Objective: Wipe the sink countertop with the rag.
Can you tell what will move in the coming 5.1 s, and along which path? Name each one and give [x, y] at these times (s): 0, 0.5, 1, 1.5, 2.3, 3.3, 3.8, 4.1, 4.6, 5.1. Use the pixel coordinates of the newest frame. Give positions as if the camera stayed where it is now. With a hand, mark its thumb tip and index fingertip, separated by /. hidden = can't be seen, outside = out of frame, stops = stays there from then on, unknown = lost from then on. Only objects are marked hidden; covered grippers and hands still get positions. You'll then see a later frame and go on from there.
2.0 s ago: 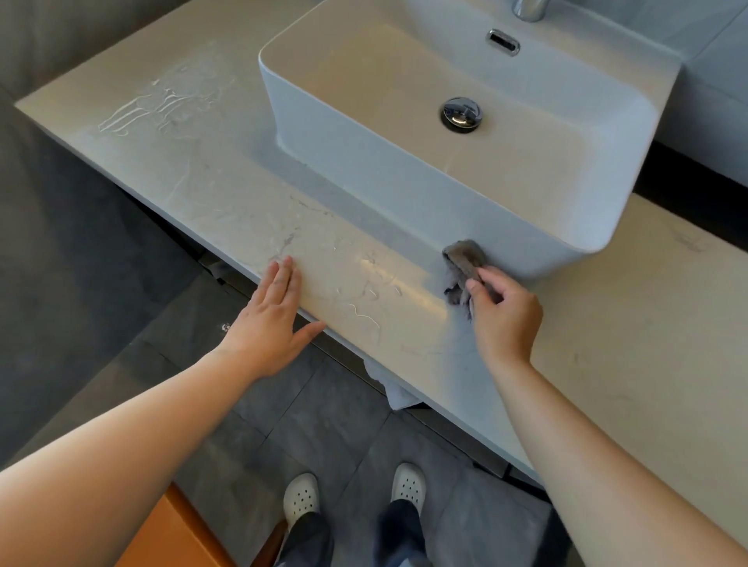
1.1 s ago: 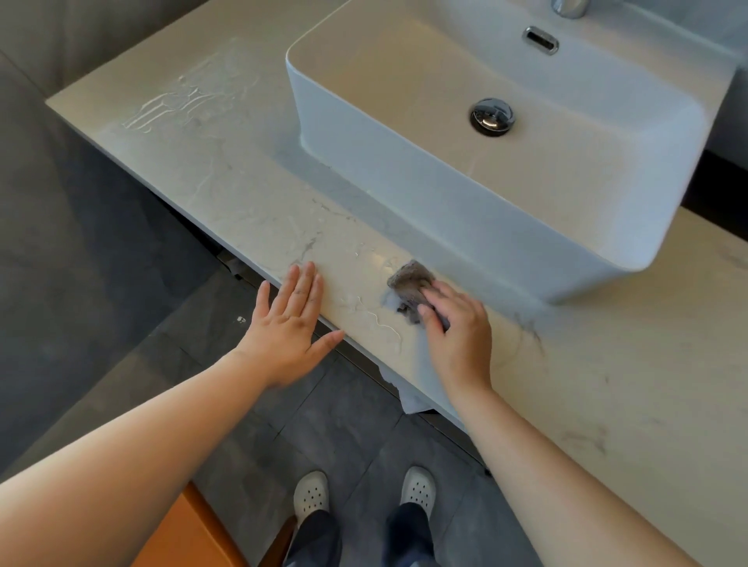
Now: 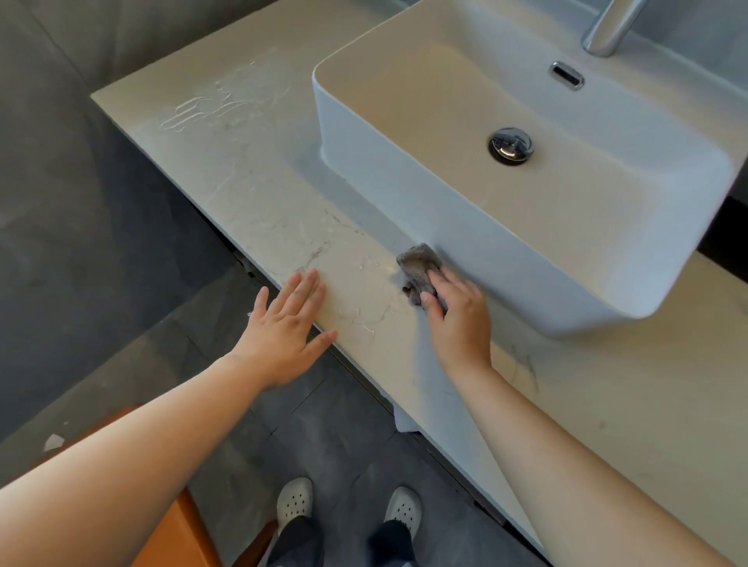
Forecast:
gray rag: [420, 272] [405, 265] [342, 322] [403, 245] [309, 309] [344, 226] [290, 270] [305, 230] [331, 196] [269, 229]
left hand: [334, 327]/[322, 276] [339, 324]/[324, 277] [294, 284]/[279, 230] [288, 285]/[274, 230] [262, 270]/[259, 225] [261, 269]/[249, 222] [243, 239]/[240, 214] [242, 237]/[231, 201] [220, 216]/[212, 177] [215, 217]/[209, 176]
right hand: [427, 296]/[431, 273] [417, 286]/[416, 267] [362, 340]/[358, 314] [410, 262]/[413, 245] [322, 327]/[318, 302] [356, 245]/[357, 229] [308, 289]/[301, 266] [319, 247]/[315, 222] [338, 216]/[342, 200] [281, 246]/[277, 221]

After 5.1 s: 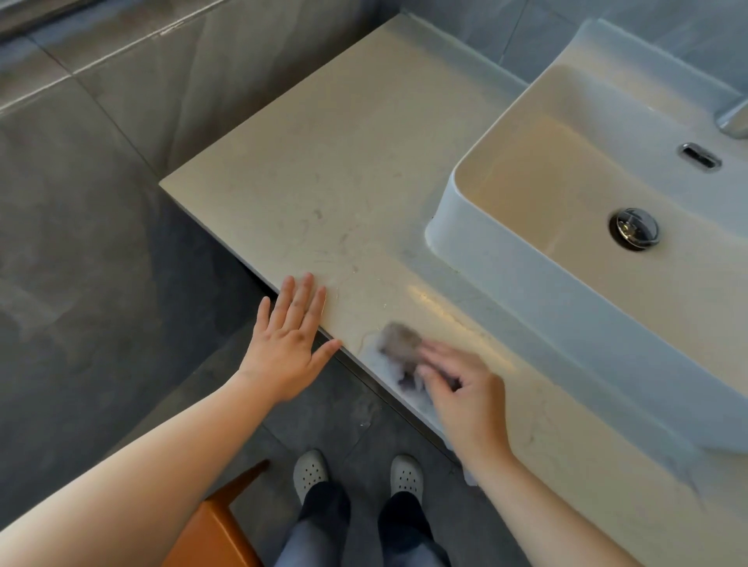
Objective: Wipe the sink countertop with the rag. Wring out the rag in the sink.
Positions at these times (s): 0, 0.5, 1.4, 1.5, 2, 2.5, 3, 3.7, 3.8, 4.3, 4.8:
gray rag: [404, 351] [429, 265] [426, 265] [425, 263] [370, 279] [314, 341] [457, 270] [643, 185] [663, 171] [676, 147] [660, 141]
left hand: [339, 338]/[318, 283] [339, 336]/[319, 283] [305, 297]/[285, 248] [305, 297]/[285, 248] [307, 296]/[287, 247] [247, 309]/[247, 278] [372, 251]/[376, 221] [643, 131]/[615, 144] [660, 118]/[644, 123] [712, 81]/[674, 154] [656, 175]/[619, 177]
right hand: [419, 370]/[416, 344] [440, 287]/[442, 269] [433, 281]/[437, 262] [434, 279]/[437, 261] [381, 297]/[382, 275] [334, 350]/[324, 330] [471, 267]/[462, 244] [689, 180]/[677, 150] [733, 171]/[690, 161] [730, 117]/[729, 115] [717, 99]/[692, 106]

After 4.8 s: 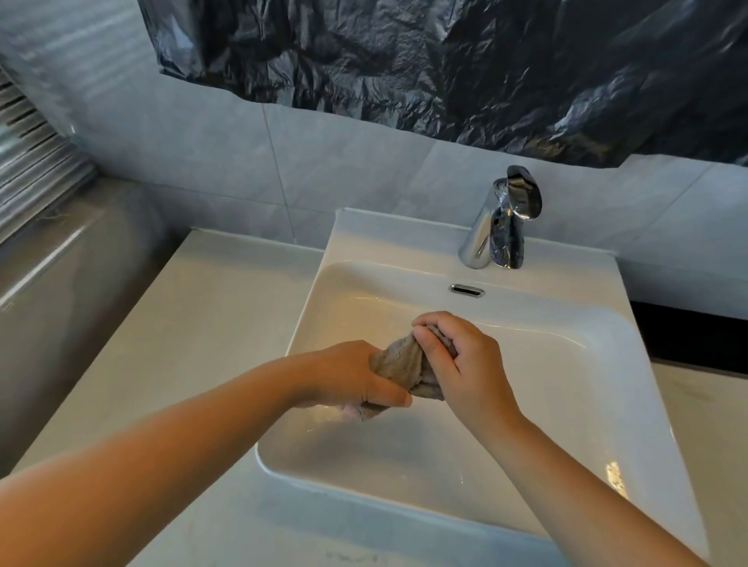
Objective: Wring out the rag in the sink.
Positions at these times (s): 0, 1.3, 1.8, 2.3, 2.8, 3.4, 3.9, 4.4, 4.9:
gray rag: [403, 366] [422, 384] [432, 391] [459, 383] [464, 393] [443, 402] [444, 397] [450, 397] [467, 407]
left hand: [413, 401]/[393, 399] [433, 415]/[408, 417] [427, 394]/[407, 377] [444, 393]/[443, 425] [471, 408]/[445, 427] [436, 402]/[413, 385] [437, 396]/[418, 376] [444, 408]/[427, 382] [438, 398]/[445, 403]
right hand: [421, 326]/[412, 326] [426, 339]/[423, 377] [431, 376]/[431, 397] [490, 373]/[476, 339] [465, 339]/[461, 397] [440, 388]/[450, 407] [447, 379]/[442, 406] [453, 380]/[453, 405] [480, 363]/[476, 371]

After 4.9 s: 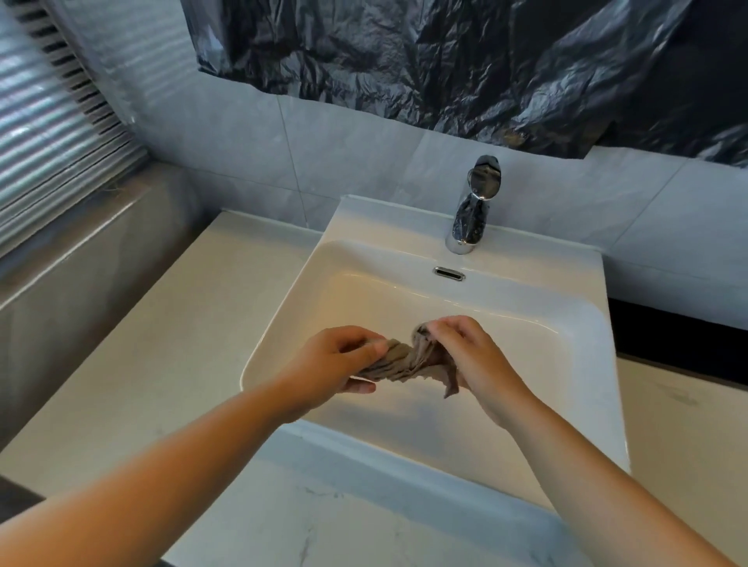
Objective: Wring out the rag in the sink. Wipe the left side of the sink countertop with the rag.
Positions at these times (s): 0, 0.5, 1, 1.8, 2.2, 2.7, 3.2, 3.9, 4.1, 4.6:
gray rag: [413, 357] [324, 337] [137, 326] [197, 263] [223, 217] [217, 208] [197, 233] [247, 217] [237, 224] [227, 228]
left hand: [384, 343]/[393, 351] [272, 326]/[291, 339] [85, 337]/[100, 350] [119, 297]/[123, 298] [169, 275]/[164, 277] [170, 270]/[179, 286] stops
right hand: [428, 321]/[429, 332] [360, 329]/[346, 309] [162, 306]/[162, 303] [199, 239]/[203, 254] [217, 215]/[231, 221] [217, 208]/[224, 207] [194, 237]/[203, 242] [246, 220]/[252, 217] [239, 228]/[242, 226] [229, 233]/[230, 230]

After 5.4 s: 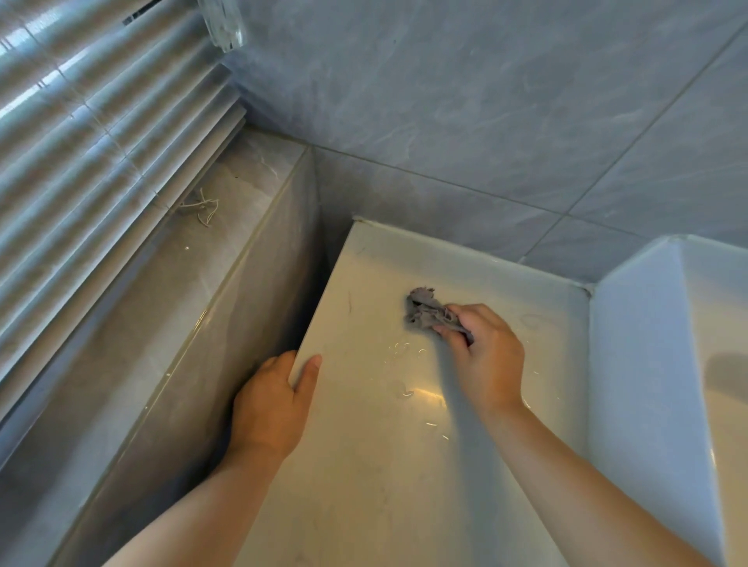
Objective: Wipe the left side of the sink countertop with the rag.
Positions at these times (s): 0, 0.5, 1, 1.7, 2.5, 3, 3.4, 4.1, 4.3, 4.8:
gray rag: [431, 313] [503, 259] [474, 309] [551, 274] [552, 310] [534, 345] [576, 342] [501, 380] [478, 379] [470, 356]
right hand: [441, 323]/[439, 310] [510, 271]/[517, 257] [478, 321]/[485, 316] [568, 293]/[576, 296] [567, 334]/[574, 320] [538, 364]/[548, 369] [578, 364]/[589, 349] [501, 399]/[504, 393] [481, 397]/[479, 393] [477, 375]/[478, 362]

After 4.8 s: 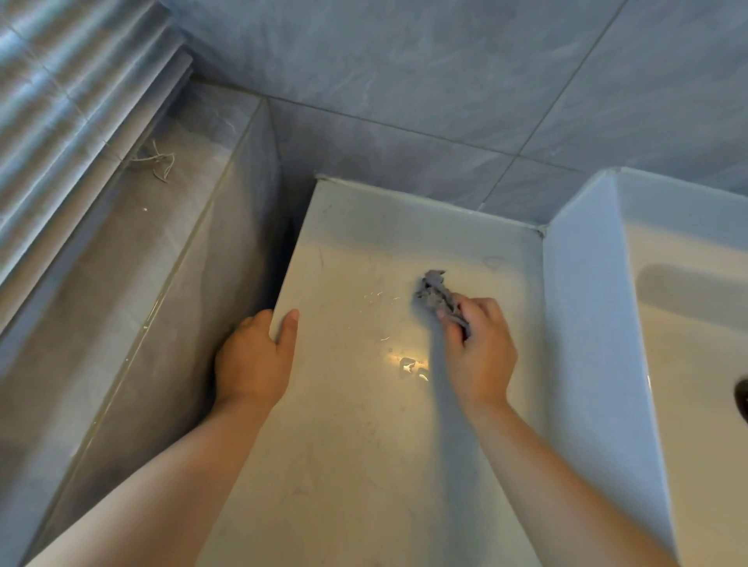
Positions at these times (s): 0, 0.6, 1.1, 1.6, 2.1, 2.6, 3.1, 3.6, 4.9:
gray rag: [439, 297] [418, 245] [371, 313] [390, 241] [336, 321] [324, 244] [271, 313] [352, 268] [398, 346]
left hand: [291, 310]/[278, 331] [290, 312]/[280, 330] [290, 310]/[280, 328] [281, 373]/[262, 343] [270, 403]/[249, 359] [271, 411]/[248, 367] stops
right hand: [446, 313]/[447, 302] [421, 257]/[424, 242] [383, 328]/[379, 309] [394, 253]/[396, 245] [352, 333]/[342, 310] [329, 257]/[332, 257] [279, 321]/[274, 305] [358, 281]/[356, 268] [413, 360]/[408, 344]

